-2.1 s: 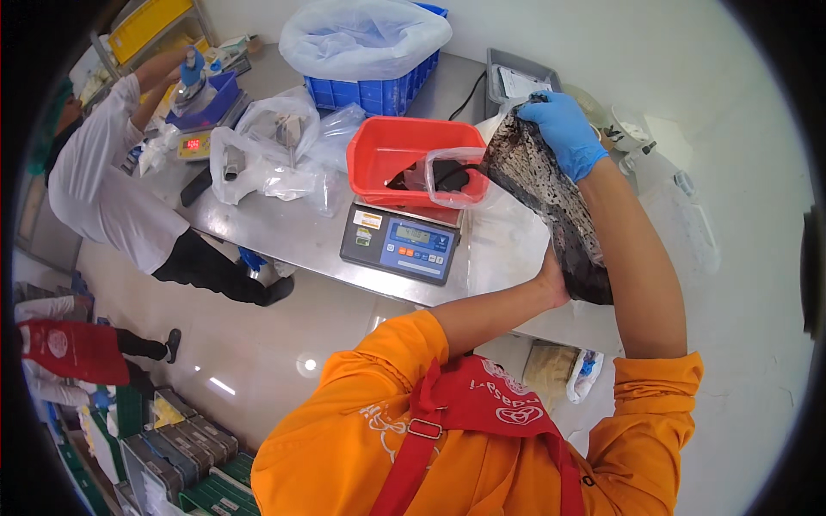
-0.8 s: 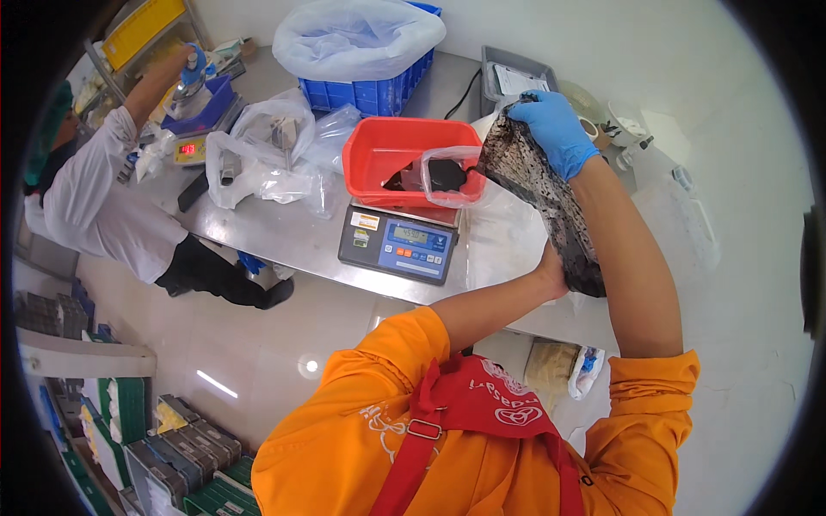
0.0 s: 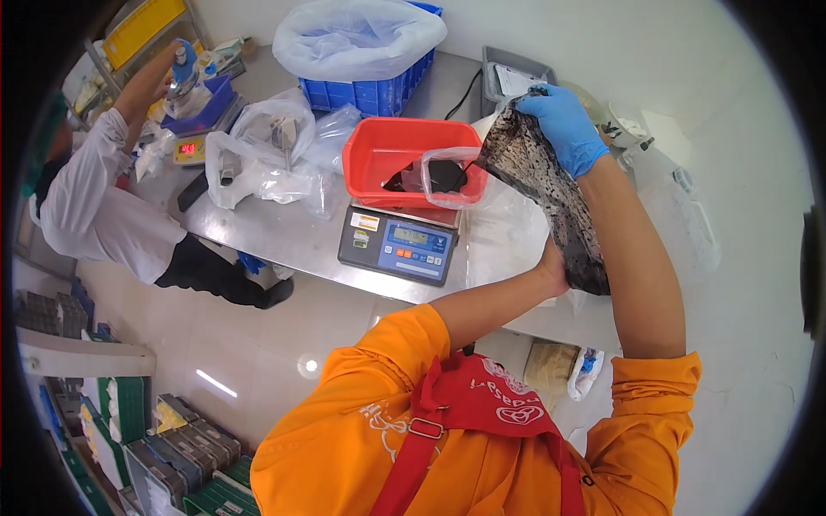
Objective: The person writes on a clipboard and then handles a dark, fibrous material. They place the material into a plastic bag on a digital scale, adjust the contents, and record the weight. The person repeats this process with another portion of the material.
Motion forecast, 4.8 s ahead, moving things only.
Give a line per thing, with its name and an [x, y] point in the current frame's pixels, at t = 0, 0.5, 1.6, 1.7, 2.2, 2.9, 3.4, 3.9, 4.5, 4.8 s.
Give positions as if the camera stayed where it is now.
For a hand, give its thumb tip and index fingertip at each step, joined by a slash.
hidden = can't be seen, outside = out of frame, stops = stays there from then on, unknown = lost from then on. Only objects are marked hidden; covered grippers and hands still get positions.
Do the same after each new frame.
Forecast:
large plastic bag streaked with dark paste: [545, 188] [542, 185] [545, 183] [545, 184] [542, 179] [540, 190] [546, 189] [552, 185] [559, 174] [579, 171]
left hand: [565, 209]/[597, 216] [560, 205]/[594, 210] [554, 203]/[590, 208] [551, 203]/[588, 208] [536, 203]/[571, 207] [518, 207]/[550, 211] [514, 203]/[546, 204] [500, 192]/[536, 196] [490, 185]/[504, 188] [504, 192]/[522, 196]
right hand: [514, 99]/[510, 99] [513, 97]/[509, 98] [522, 93]/[516, 95] [524, 93]/[517, 93] [539, 95]/[532, 93] [557, 109]/[548, 106] [565, 111]/[558, 106] [597, 119]/[591, 108] [618, 118]/[614, 110] [649, 132]/[644, 119]

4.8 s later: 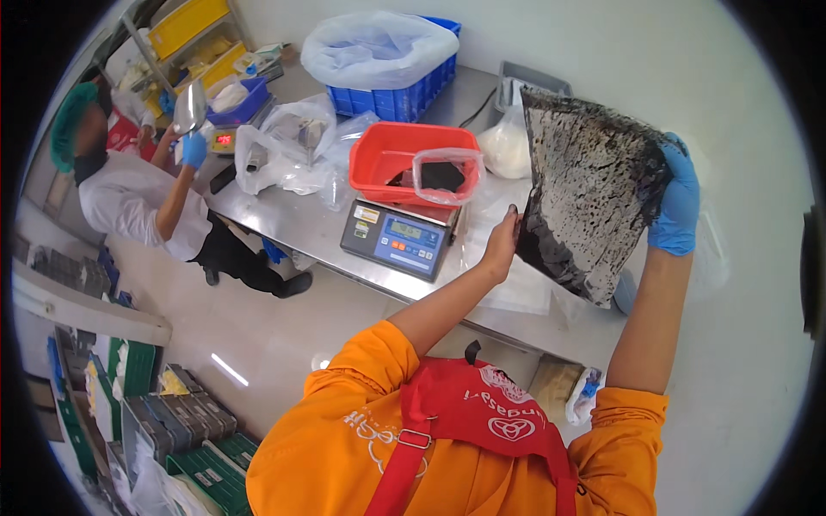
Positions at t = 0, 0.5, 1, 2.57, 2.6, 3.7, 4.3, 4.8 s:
large plastic bag streaked with dark paste: [590, 191] [704, 325] [663, 444] [672, 418] [673, 418] [675, 408] stops
small clear plastic bag: hidden hidden hidden [541, 254] [542, 252] [552, 137] [432, 189] [455, 186]
left hand: [514, 209]/[533, 215] [545, 223]/[576, 240] [590, 232]/[593, 237] [549, 290]/[548, 229] [549, 286]/[546, 226] [556, 186]/[561, 108] [456, 205]/[465, 189] [465, 196]/[472, 172]
right hand: [666, 148]/[662, 134] [763, 343]/[767, 327] [700, 468]/[704, 459] [718, 439]/[719, 430] [719, 440]/[720, 430] [723, 440]/[728, 425] stops

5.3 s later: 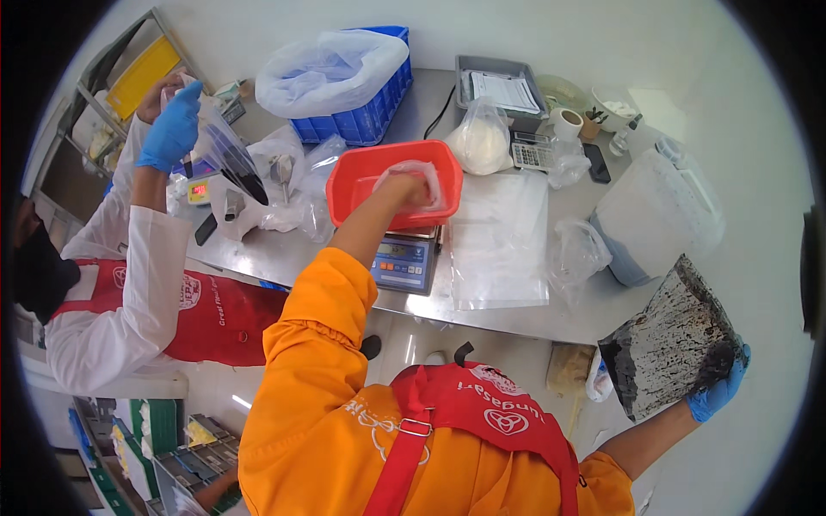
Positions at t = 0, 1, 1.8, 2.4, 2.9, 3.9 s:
large plastic bag streaked with dark paste: [670, 341] [668, 326] [555, 235] [527, 226] [525, 223] [525, 218]
small clear plastic bag: [413, 186] [434, 197] [426, 219] stops
left hand: [430, 208]/[435, 190] [449, 189]/[451, 176] [577, 318]/[554, 262] [578, 300]/[562, 253] [588, 296]/[578, 252] [600, 298]/[587, 253]
right hand: [735, 370]/[739, 350] [739, 344]/[745, 317] [554, 150]/[547, 144] [485, 142]/[484, 143] [476, 146]/[476, 145] [475, 141]/[476, 141]

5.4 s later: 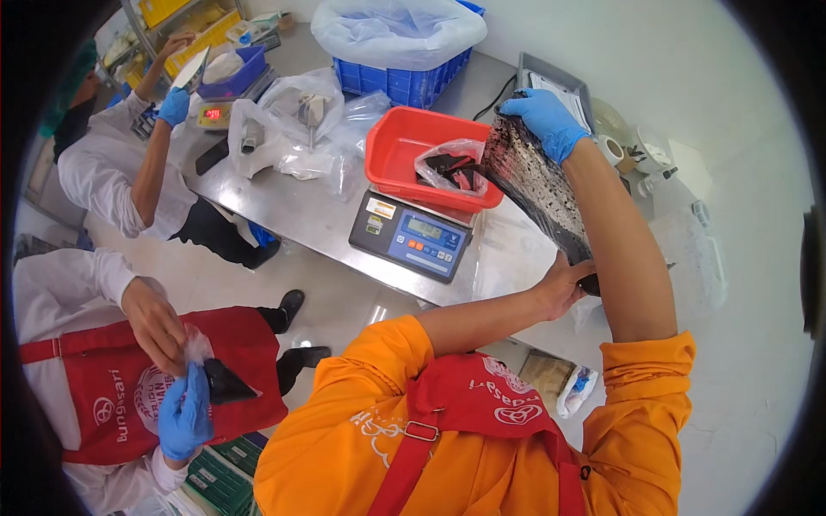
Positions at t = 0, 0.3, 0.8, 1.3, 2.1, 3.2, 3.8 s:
large plastic bag streaked with dark paste: [538, 187] [537, 186] [532, 180] [532, 178] [537, 183] [549, 178] [548, 172]
left hand: [600, 260]/[591, 242] [599, 258]/[590, 240] [596, 253]/[590, 238] [590, 251]/[588, 239] [585, 248]/[593, 244] [602, 256]/[612, 257] [581, 223]/[608, 223]
right hand: [500, 106]/[503, 111] [497, 104]/[502, 109] [494, 98]/[498, 103] [493, 99]/[497, 101] [503, 121]/[510, 90] [587, 142]/[582, 137] [602, 213]/[595, 167]

